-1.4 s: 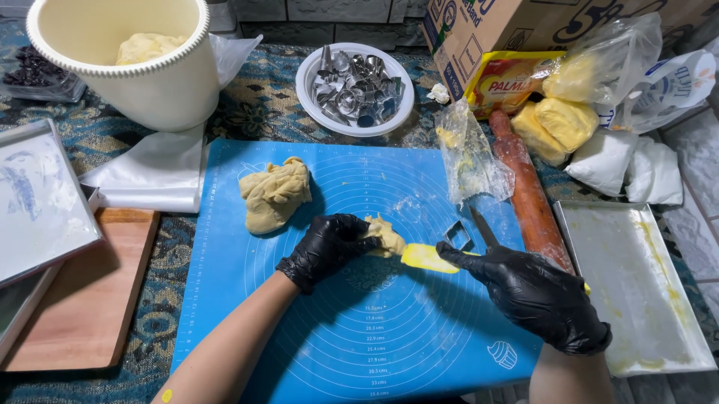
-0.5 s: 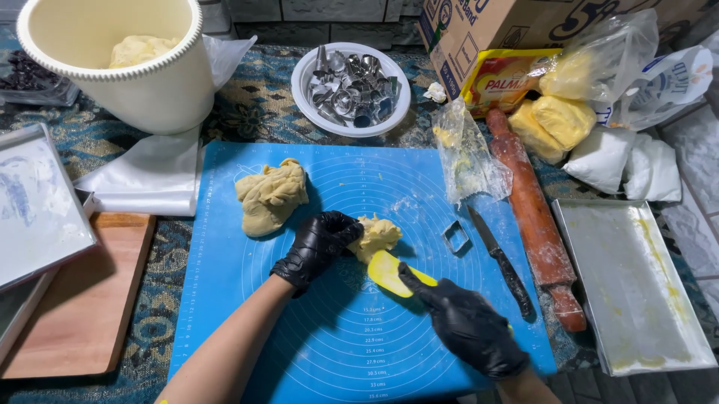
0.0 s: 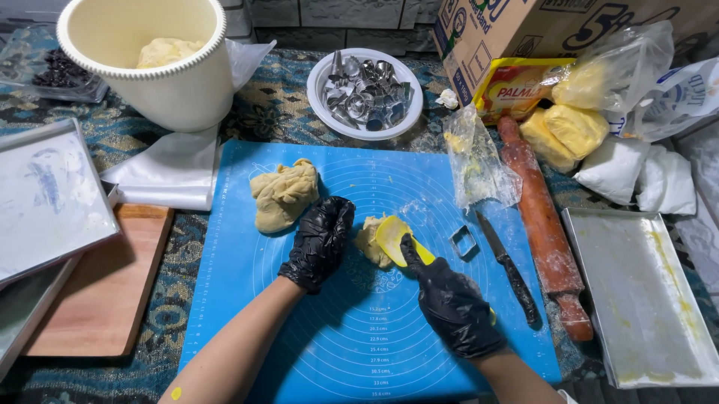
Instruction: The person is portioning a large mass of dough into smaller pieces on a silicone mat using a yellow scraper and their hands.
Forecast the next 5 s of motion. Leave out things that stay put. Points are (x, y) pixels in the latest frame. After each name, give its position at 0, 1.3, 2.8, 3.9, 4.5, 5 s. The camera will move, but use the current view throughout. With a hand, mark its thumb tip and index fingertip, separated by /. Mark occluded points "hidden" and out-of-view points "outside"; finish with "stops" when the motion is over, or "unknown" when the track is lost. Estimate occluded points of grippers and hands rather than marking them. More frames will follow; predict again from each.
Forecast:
yellow plastic spatula: (400, 244) (433, 249) hidden (442, 250) (443, 243) (399, 285)
small piece of dough: (373, 241) (395, 266) (395, 255) (384, 232) (352, 201) (353, 204)
left hand: (349, 209)/(354, 218) (403, 294)/(407, 248) (391, 261)/(374, 258) (369, 235)/(381, 220) (345, 205)/(339, 187) (347, 210)/(343, 191)
right hand: (426, 278)/(434, 265) (453, 275)/(442, 239) (493, 403)/(471, 385) (486, 282)/(456, 249) (459, 269)/(464, 250) (423, 301)/(417, 288)

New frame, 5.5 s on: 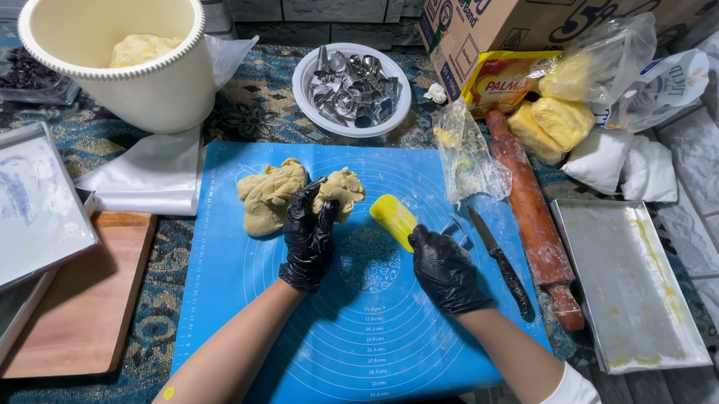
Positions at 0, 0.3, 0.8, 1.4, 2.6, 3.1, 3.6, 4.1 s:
yellow plastic spatula: (399, 224) (374, 248) (421, 216) (389, 258) (388, 248) (441, 257) (404, 245) (392, 224)
small piece of dough: (339, 192) (338, 192) (366, 223) (364, 219) (371, 226) (371, 226) (379, 232) (364, 233)
left hand: (328, 199)/(320, 182) (326, 203)/(319, 183) (371, 244)/(351, 183) (378, 230)/(360, 186) (358, 220)/(361, 200) (362, 220)/(360, 202) (369, 232)/(376, 213) (382, 241)/(364, 186)
right hand: (412, 237)/(418, 240) (395, 259)/(400, 263) (436, 256)/(433, 242) (422, 281)/(414, 257) (425, 274)/(401, 253) (494, 271)/(478, 257) (420, 249)/(424, 259) (424, 268)/(415, 238)

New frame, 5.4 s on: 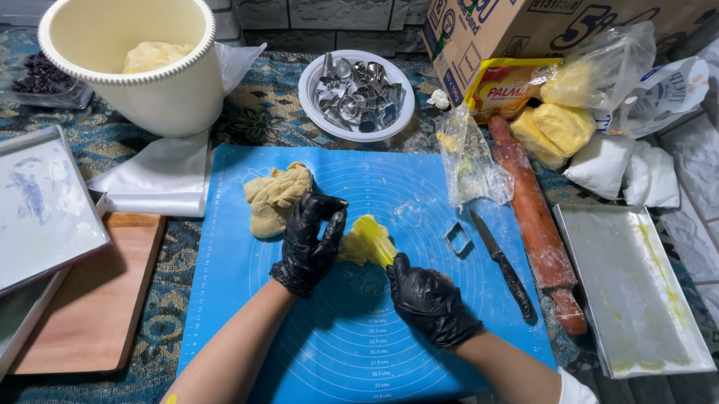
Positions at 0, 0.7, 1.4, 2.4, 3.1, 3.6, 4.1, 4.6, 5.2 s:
yellow plastic spatula: (377, 244) (439, 218) (415, 202) stops
small piece of dough: (355, 247) (379, 245) (366, 224) (384, 226) (372, 247) (433, 212) (387, 255) (388, 275) (383, 205)
left hand: (337, 211)/(343, 206) (394, 287)/(400, 225) (380, 230)/(372, 225) (378, 204)/(373, 195) (346, 205)/(359, 238) (413, 257)/(431, 231) (365, 220)/(408, 210) (366, 214)/(420, 201) (384, 205)/(366, 186)
right hand: (395, 275)/(399, 253) (457, 269)/(461, 241) (377, 263)/(382, 212) (395, 242)/(397, 223) (386, 239)/(386, 230) (426, 205)/(427, 189) (400, 256)/(395, 248) (386, 261)/(394, 237) (393, 209)/(409, 171)

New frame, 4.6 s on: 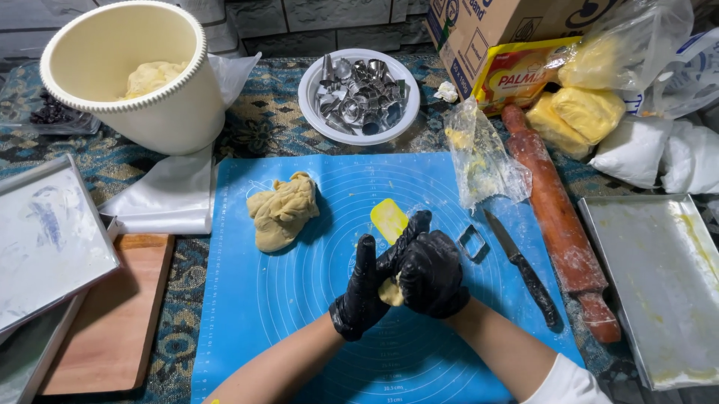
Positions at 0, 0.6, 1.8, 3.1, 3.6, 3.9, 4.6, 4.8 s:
small piece of dough: (392, 290) (383, 217) (411, 292) (394, 234) (375, 233) (350, 239) (411, 301) (415, 305)
left hand: (360, 232)/(418, 214) (383, 217)/(365, 197) (409, 298)/(412, 299) (362, 242)/(375, 223) (380, 223)/(387, 208) (337, 212)/(351, 213) (422, 298)/(416, 301) (407, 308)/(417, 296)
right hand: (393, 271)/(400, 246) (393, 220)/(408, 179) (430, 258)/(430, 239) (428, 247)/(416, 215) (408, 267)/(408, 228) (390, 285)/(398, 242) (433, 292)/(447, 208) (433, 260)/(435, 239)

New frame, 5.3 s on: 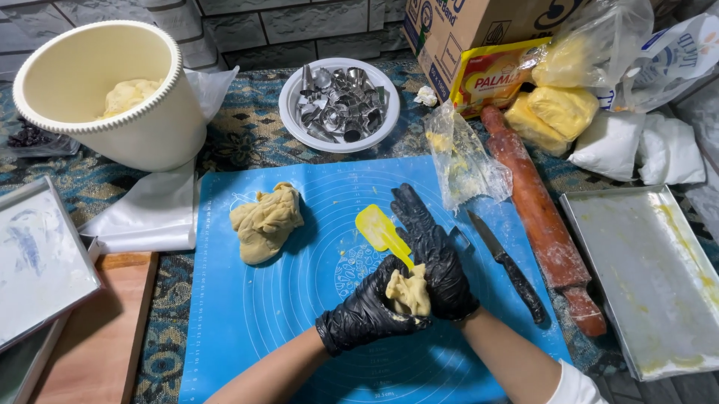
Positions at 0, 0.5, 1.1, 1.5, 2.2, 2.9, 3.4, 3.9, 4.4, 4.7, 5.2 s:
yellow plastic spatula: (384, 235) (384, 235) (384, 235) (384, 235) (384, 235) (384, 235) (384, 235) (384, 235) (395, 236) (395, 231) (409, 228)
small piece of dough: (409, 292) (381, 287) (378, 249) (369, 256) (375, 257) (369, 253) (373, 247) (378, 240) (330, 222) (349, 240) (370, 267)
left hand: (421, 314)/(419, 277) (375, 295)/(381, 274) (398, 273)/(373, 238) (370, 249)/(375, 220) (384, 259)/(370, 238) (374, 247)/(375, 260) (366, 215)/(374, 227) (387, 265)/(364, 210) (331, 231)/(314, 206) (346, 258)/(340, 234) (384, 286)/(380, 254)
right hand: (415, 236)/(410, 201) (378, 278)/(349, 232) (385, 246)/(371, 216) (376, 273)/(378, 228) (391, 254)/(388, 241) (366, 269)/(376, 236) (384, 251)/(379, 232) (385, 254)/(389, 233) (397, 261)/(410, 243) (405, 258)/(411, 233) (426, 248)/(424, 222)

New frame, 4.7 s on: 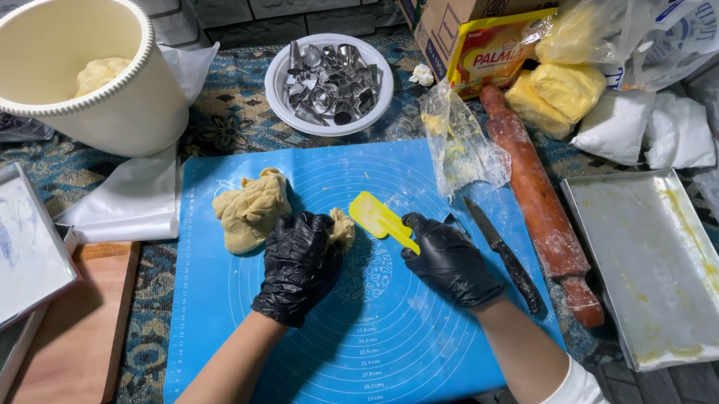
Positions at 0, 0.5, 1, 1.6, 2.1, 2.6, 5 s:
yellow plastic spatula: (384, 222) (397, 222) (409, 217) (389, 221) (372, 199) (358, 190) (378, 247)
small piece of dough: (339, 230) (360, 258) (362, 266) (358, 262) (360, 268) (359, 268) (293, 246)
left hand: (336, 249)/(330, 223) (374, 279)/(371, 244) (378, 280)/(372, 259) (376, 282)/(369, 249) (375, 282)/(368, 249) (371, 280)/(369, 249) (300, 233)/(293, 223)
right hand: (397, 249)/(405, 222) (419, 239)/(417, 211) (428, 249)/(418, 206) (415, 242)/(409, 209) (384, 215)/(397, 206) (394, 212)/(379, 191) (415, 270)/(421, 259)

